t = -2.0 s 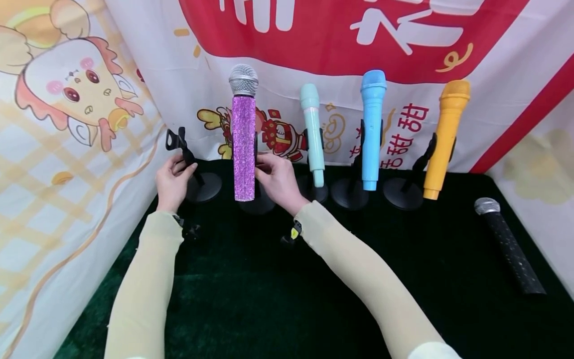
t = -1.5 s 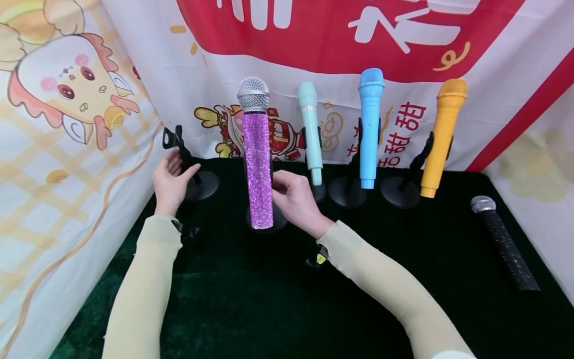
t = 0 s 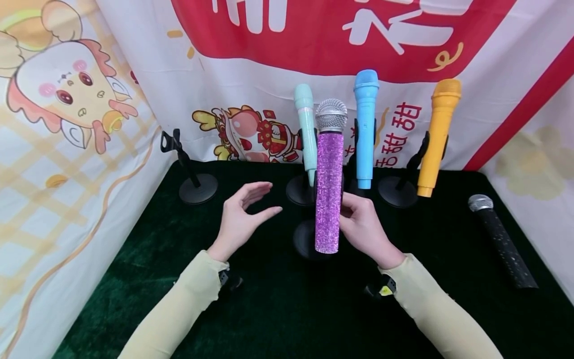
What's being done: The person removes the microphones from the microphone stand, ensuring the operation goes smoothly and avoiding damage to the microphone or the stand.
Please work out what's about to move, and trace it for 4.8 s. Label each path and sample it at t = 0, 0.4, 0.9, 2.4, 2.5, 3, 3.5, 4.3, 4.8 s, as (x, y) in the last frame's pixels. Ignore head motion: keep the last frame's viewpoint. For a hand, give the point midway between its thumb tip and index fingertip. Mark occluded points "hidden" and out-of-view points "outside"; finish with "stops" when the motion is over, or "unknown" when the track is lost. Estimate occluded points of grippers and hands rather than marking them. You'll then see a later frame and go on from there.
purple glitter microphone: (329, 178) (327, 177) (327, 177) (327, 177) (327, 177) (328, 174) (327, 170) (330, 154) (328, 155)
left hand: (269, 194) (291, 204) (307, 214) (319, 216) (318, 216) (320, 213) (319, 211) (321, 214) (320, 217)
right hand: (320, 208) (325, 203) (346, 179) (322, 161) (322, 160) (323, 155) (322, 153) (327, 135) (323, 138)

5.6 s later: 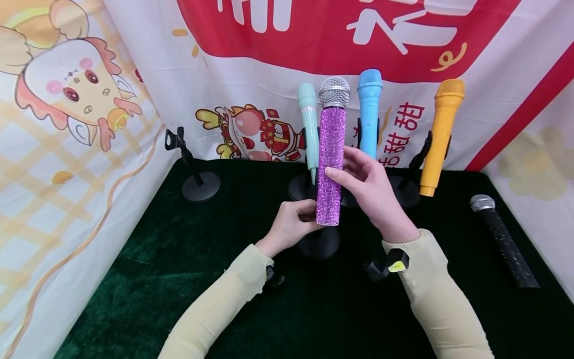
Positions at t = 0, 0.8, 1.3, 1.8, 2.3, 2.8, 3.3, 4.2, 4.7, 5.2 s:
purple glitter microphone: (331, 153) (335, 149) (336, 144) (334, 137) (336, 128) (335, 120) (335, 114) (340, 104) (373, 90) (394, 101)
black round-base microphone stand: (321, 231) (321, 229) (322, 225) (322, 220) stops
right hand: (327, 158) (329, 153) (330, 148) (331, 139) (331, 132) (332, 123) (331, 117) (337, 107) (368, 91) (389, 104)

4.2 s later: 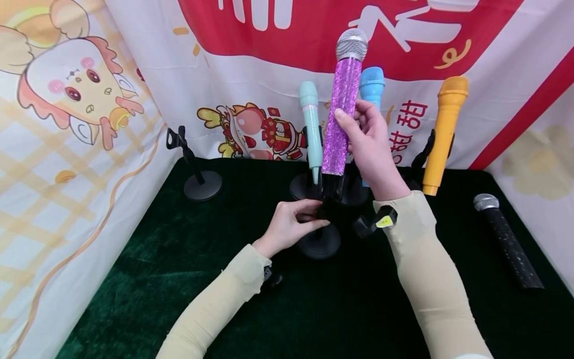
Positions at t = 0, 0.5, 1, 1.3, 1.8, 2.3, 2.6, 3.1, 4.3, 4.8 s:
purple glitter microphone: (343, 103) (375, 88) (398, 99) (411, 110) (428, 131) (458, 148) (475, 159) (483, 175) (477, 224) (477, 232)
right hand: (339, 105) (371, 89) (392, 102) (408, 113) (425, 134) (453, 156) (468, 165) (479, 180) (477, 225) (478, 231)

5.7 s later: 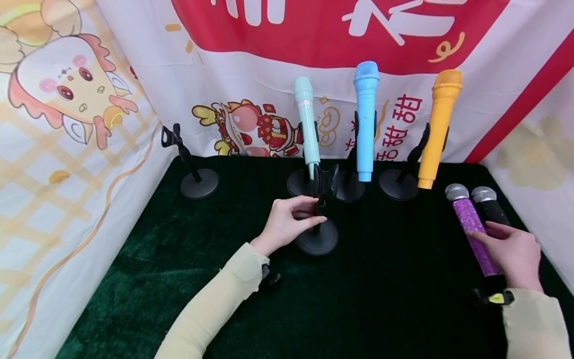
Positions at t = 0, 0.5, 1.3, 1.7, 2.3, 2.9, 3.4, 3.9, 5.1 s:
right hand: (473, 225) (479, 203) (433, 184) (403, 185) (355, 195) (336, 191) (324, 186) (318, 187) (317, 190)

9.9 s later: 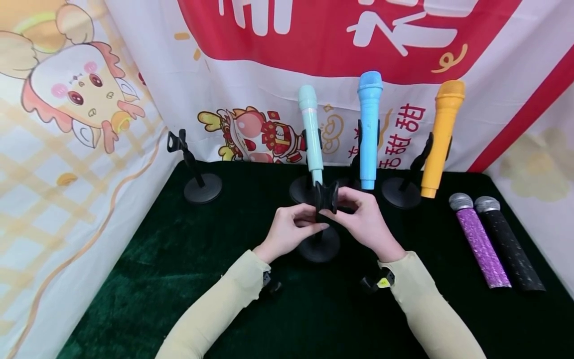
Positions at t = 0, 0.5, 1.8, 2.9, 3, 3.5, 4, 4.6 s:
black round-base microphone stand: (322, 220) (307, 214) (236, 167) stops
mint green microphone: (312, 135) (312, 135) (312, 135) (312, 138) (314, 139) (312, 154) (322, 171) (328, 182)
black round-base microphone stand: (306, 186) (306, 186) (306, 186) (306, 185) (305, 186) (304, 203) (309, 220) (312, 229)
left hand: (318, 218) (303, 212) (232, 159) (231, 161) (230, 162) (218, 162) (257, 181) (295, 200)
right hand: (319, 203) (328, 205) (313, 169) (308, 162) (309, 163) (309, 178) (316, 195) (328, 201)

